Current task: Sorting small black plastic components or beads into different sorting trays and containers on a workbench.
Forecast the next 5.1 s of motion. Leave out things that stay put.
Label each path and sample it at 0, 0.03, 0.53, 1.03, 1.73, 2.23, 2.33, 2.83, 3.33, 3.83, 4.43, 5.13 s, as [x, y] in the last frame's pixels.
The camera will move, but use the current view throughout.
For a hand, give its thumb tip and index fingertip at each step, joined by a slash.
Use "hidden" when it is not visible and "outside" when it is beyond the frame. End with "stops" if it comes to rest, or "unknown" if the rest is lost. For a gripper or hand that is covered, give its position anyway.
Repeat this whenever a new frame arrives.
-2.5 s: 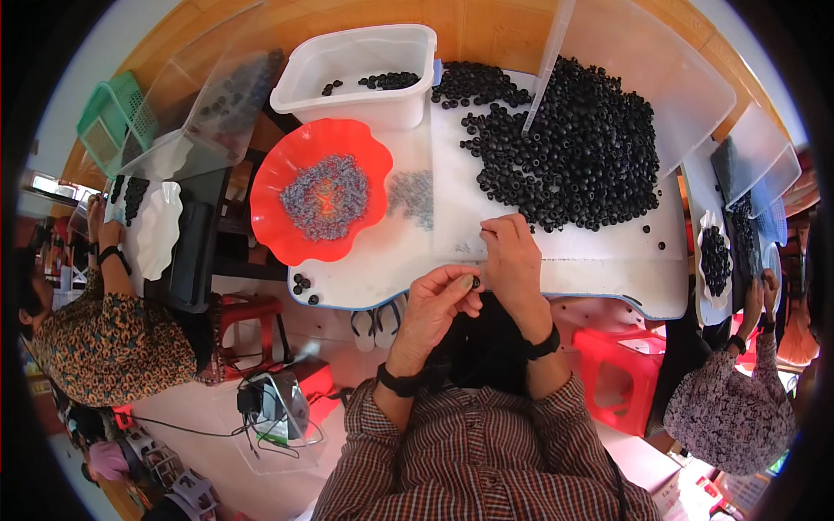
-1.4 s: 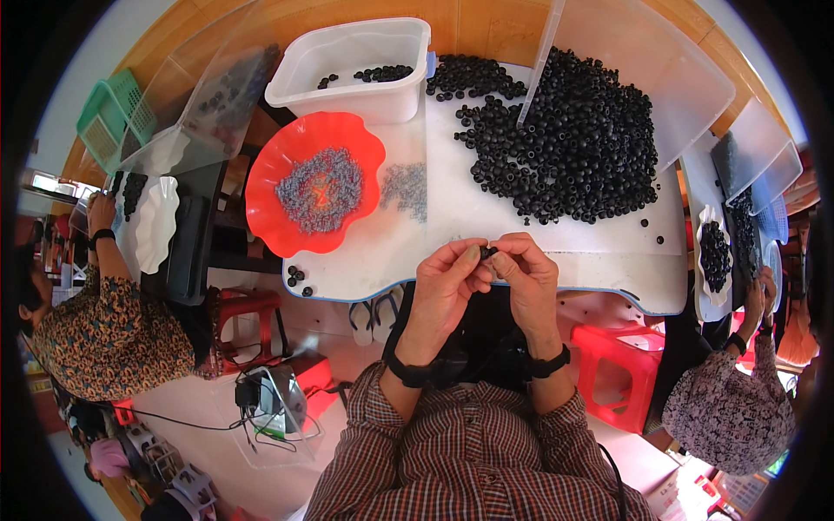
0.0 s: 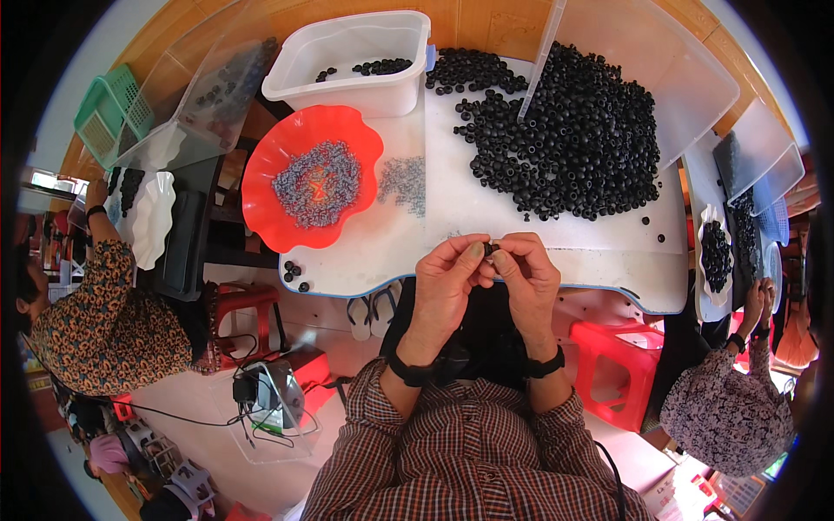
black plastic bead: [489, 249] [489, 249] [488, 251] [491, 261] [483, 262] [474, 265] [472, 261] [444, 192] [393, 59] hidden hidden hidden
left hand: [474, 247]/[486, 239] [474, 247]/[486, 239] [474, 249]/[485, 239] [478, 257]/[486, 250] [472, 258]/[482, 251] [461, 258]/[476, 254] [458, 257]/[475, 252] [428, 181]/[446, 181] [379, 52]/[390, 57] [394, 132]/[405, 127] [460, 247]/[455, 238] [460, 244]/[458, 239]
right hand: [499, 256]/[499, 248] [499, 256]/[499, 248] [499, 256]/[503, 248] [499, 264]/[501, 257] [501, 269]/[500, 258] [508, 263]/[508, 257] [506, 261]/[508, 256] [494, 275]/[490, 264] outside outside [501, 335]/[486, 321] [520, 314]/[522, 315]

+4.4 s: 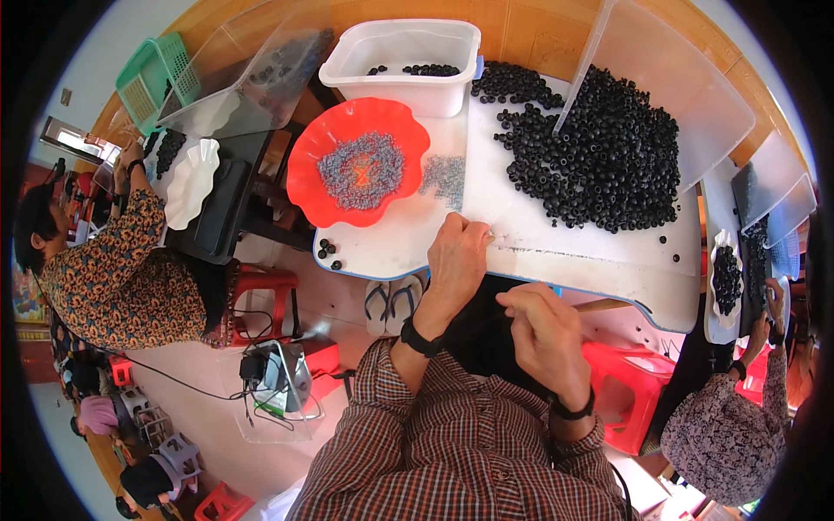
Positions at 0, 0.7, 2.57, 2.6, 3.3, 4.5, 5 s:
black plastic bead: hidden hidden hidden hidden [538, 213] [524, 237] [498, 229]
tiny gray insert: hidden hidden [553, 259] [553, 258] [547, 255] [529, 230] [525, 232]
left hand: [487, 237]/[483, 229] [487, 235]/[485, 230] [539, 228]/[541, 209] [541, 225]/[545, 204] [540, 219]/[537, 204] [523, 241]/[526, 232] [495, 232]/[499, 220]
right hand: [519, 318]/[508, 300] [534, 316]/[535, 316] [554, 265]/[557, 261] [555, 265]/[558, 261] [552, 260]/[556, 255] [534, 241]/[534, 238] [532, 234]/[535, 228]

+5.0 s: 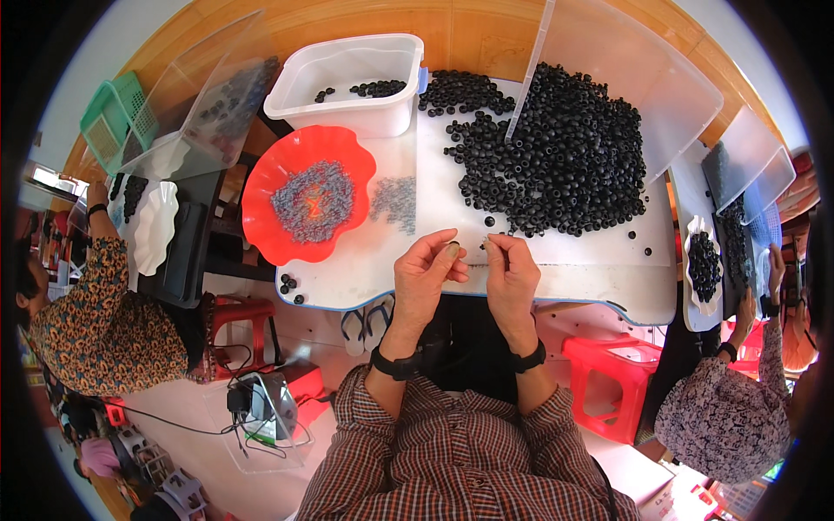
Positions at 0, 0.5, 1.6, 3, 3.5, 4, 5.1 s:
black plastic bead: [455, 245] [456, 249] [466, 260] stops
left hand: [452, 248]/[456, 235] [445, 247]/[457, 238] [458, 259]/[470, 249] [463, 260]/[474, 252] [465, 260]/[477, 253] [461, 257]/[475, 251] [456, 256]/[471, 249]
right hand: [491, 246]/[494, 239] [480, 254]/[481, 246] [473, 267]/[475, 261] [488, 264]/[489, 255] [484, 264]/[485, 250] [485, 264]/[481, 250] [479, 268]/[480, 258]

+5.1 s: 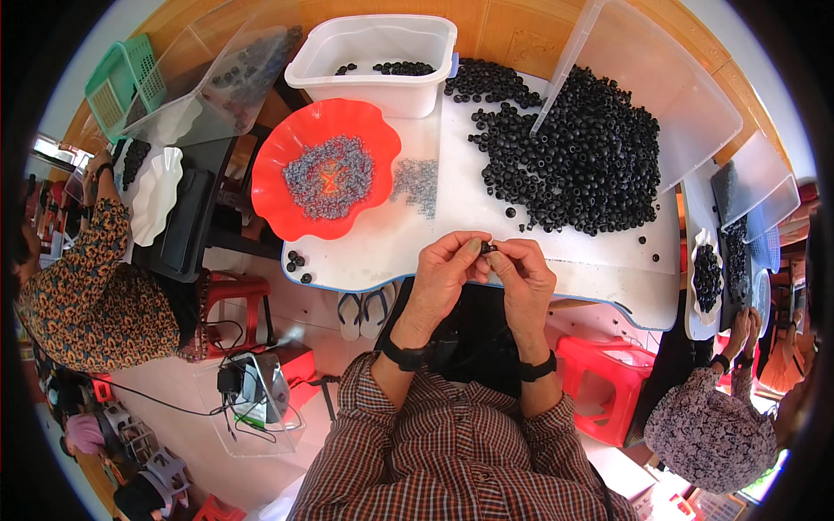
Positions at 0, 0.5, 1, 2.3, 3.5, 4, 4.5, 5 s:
black plastic bead: [485, 247] [488, 247] [489, 249] [483, 249] [490, 257] [493, 258] [497, 260] [501, 262]
left hand: [473, 242]/[487, 237] [476, 243]/[487, 237] [478, 247]/[486, 236] [475, 244]/[487, 237] [480, 248]/[497, 243] [478, 250]/[495, 243] [487, 256]/[497, 252] [490, 263]/[498, 259]
right hand: [495, 256]/[496, 247] [495, 256]/[499, 246] [495, 256]/[500, 250] [501, 262]/[500, 251] [499, 265]/[499, 246] [504, 266]/[506, 250] [501, 271]/[503, 256] [502, 274]/[503, 263]

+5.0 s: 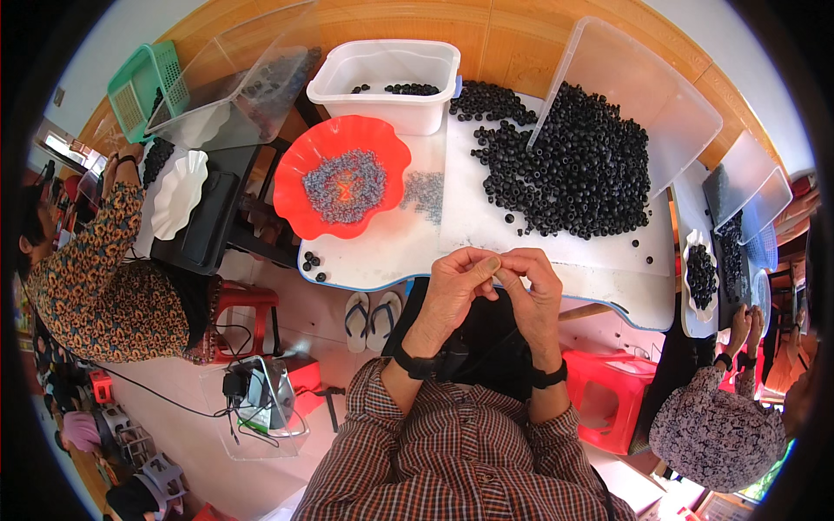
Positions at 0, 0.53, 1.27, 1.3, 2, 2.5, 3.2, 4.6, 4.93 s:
left hand: [489, 261]/[497, 258] [502, 268]/[504, 250] [502, 275]/[505, 256] [502, 275]/[505, 257] [501, 271]/[503, 254] [504, 275]/[502, 256] [502, 277]/[501, 260] [495, 271]/[501, 253] [492, 268]/[499, 251]

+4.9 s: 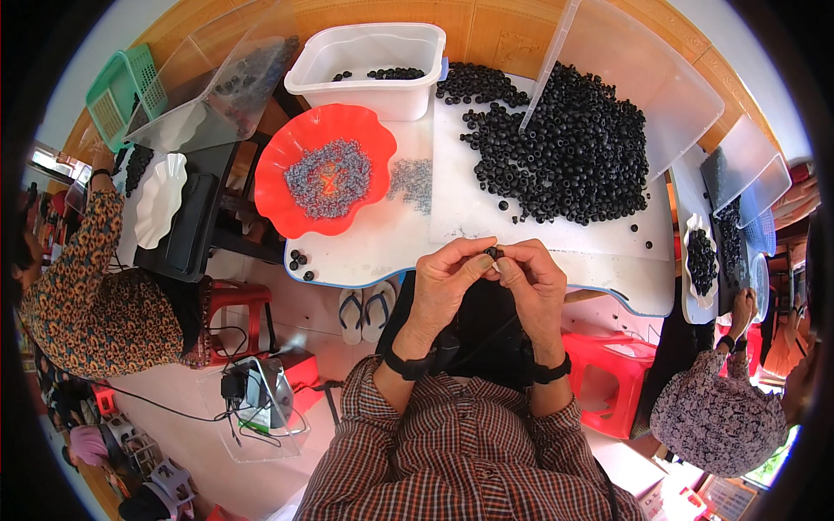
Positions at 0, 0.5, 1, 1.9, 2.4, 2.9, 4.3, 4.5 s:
black plastic bead: [494, 253] [492, 253] [491, 256] [471, 248] [465, 243] [464, 242] [484, 249] [486, 248]
left hand: [485, 258]/[492, 240] [484, 256]/[493, 242] [484, 255]/[490, 246] [456, 241]/[478, 235] [450, 236]/[469, 231] [443, 237]/[465, 229] [475, 254]/[480, 235] [474, 250]/[483, 235]
right hand: [503, 262]/[500, 252] [502, 261]/[501, 256] [496, 261]/[499, 253] [669, 377]/[635, 365] unknown

